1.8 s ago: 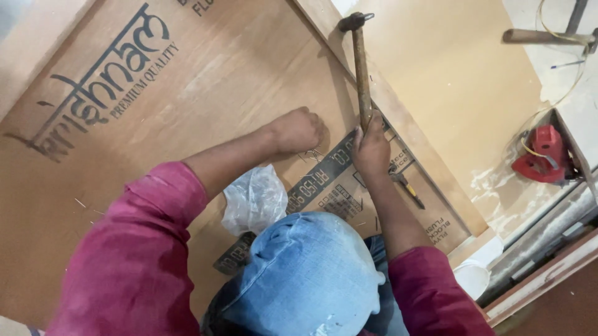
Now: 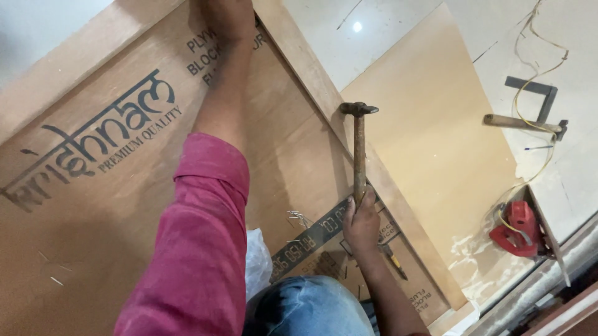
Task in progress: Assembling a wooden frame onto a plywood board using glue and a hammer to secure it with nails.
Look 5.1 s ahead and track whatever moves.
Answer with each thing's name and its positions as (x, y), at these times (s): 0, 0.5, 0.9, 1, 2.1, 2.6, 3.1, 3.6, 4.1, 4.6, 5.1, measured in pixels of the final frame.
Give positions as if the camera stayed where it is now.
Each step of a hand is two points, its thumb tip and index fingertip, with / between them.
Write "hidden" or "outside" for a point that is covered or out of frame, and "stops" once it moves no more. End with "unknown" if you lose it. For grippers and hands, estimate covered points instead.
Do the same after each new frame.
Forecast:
wooden-handled cross-peen hammer: (360, 154) (321, 81) (298, 10) (291, 12) (318, 70) (321, 73) (321, 70) (325, 48) (325, 6) outside (291, 40)
right hand: (351, 200)/(369, 184) (337, 149)/(351, 115) (317, 78)/(323, 22) (312, 76)/(314, 19) (318, 130)/(334, 116) (325, 133)/(342, 124) (325, 134)/(341, 124) (332, 119)/(347, 70) (325, 104)/(336, 52) (334, 113)/(371, 80) (321, 114)/(342, 80)

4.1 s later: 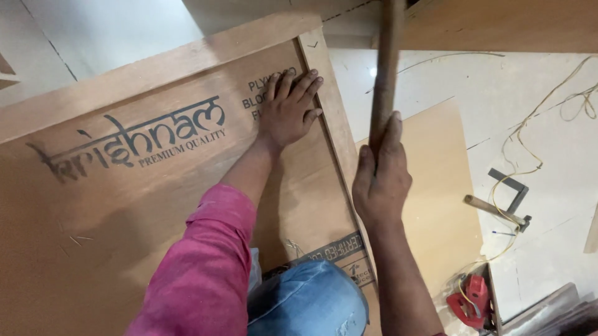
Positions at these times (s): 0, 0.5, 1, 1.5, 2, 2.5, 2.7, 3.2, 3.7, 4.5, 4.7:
wooden-handled cross-peen hammer: (385, 79) (458, 82) (342, 91) (356, 89) (364, 89) (360, 175) (346, 247) (366, 300) (396, 299) (390, 287) (420, 288)
left hand: (319, 111)/(320, 78) (319, 111)/(319, 78) (320, 112)/(316, 88) (316, 110)/(307, 100) (314, 111)/(305, 100) (316, 111)/(314, 90) (337, 130)/(341, 100) (374, 231)/(383, 218) (354, 220)/(367, 204) stops
right hand: (362, 151)/(385, 116) (366, 160)/(405, 143) (350, 156)/(376, 134) (349, 151)/(366, 122) (348, 154)/(366, 126) (349, 222)/(366, 206) (340, 293)/(349, 284) (349, 319)/(343, 312) (397, 313)/(408, 293) (386, 308)/(391, 285) (392, 309)/(421, 299)

